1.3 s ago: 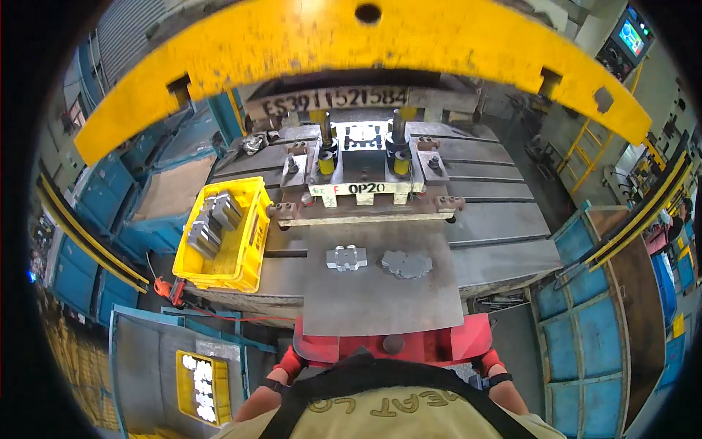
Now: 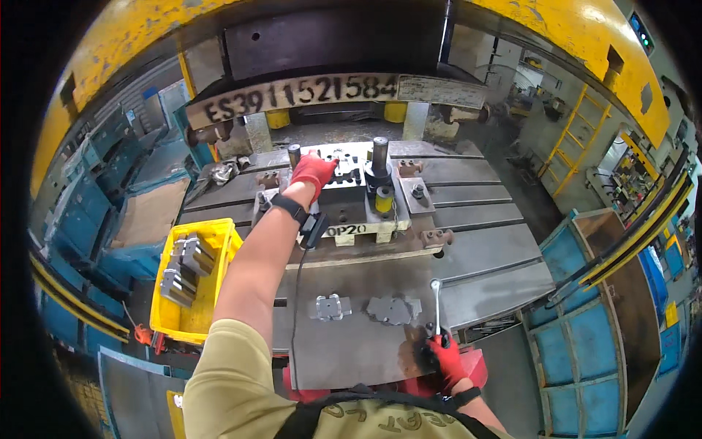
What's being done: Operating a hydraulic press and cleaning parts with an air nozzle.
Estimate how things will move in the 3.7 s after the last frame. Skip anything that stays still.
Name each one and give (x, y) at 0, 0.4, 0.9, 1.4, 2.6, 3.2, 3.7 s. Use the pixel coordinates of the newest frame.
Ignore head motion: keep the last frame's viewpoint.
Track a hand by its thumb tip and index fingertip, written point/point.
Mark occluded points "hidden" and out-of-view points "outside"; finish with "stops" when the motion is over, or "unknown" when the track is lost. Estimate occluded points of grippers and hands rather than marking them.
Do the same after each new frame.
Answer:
stamped metal bracket: (343, 167) (330, 155) (334, 291) (335, 295) (334, 304) (329, 309) (329, 309)
metal wand tool with round tip: (437, 308) (434, 312) (437, 302) (427, 316) (432, 317) (427, 314) (444, 325)
flat metal blank: (394, 311) (394, 311) (394, 311) (394, 311) (399, 302) (380, 300) (405, 300)
left hand: (344, 162)/(322, 158) (330, 147)/(324, 148) (326, 288)/(327, 283) (328, 302)/(317, 282) (339, 321)/(324, 298) (334, 324)/(341, 317) (387, 295)/(391, 294)
right hand: (438, 340)/(442, 335) (436, 346)/(442, 335) (441, 338)/(444, 327) (439, 346)/(437, 346) (449, 346)/(456, 346) (452, 349)/(444, 335) (462, 358)/(455, 348)

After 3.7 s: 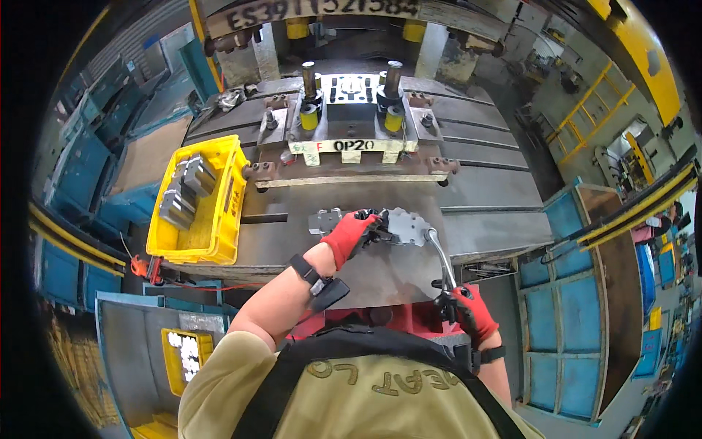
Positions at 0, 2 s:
metal wand tool with round tip: (442, 258) (392, 96)
flat metal blank: (406, 226) (356, 96)
left hand: (387, 222)/(391, 221) (289, 307)/(279, 304)
right hand: (457, 294)/(451, 284) (413, 112)/(413, 120)

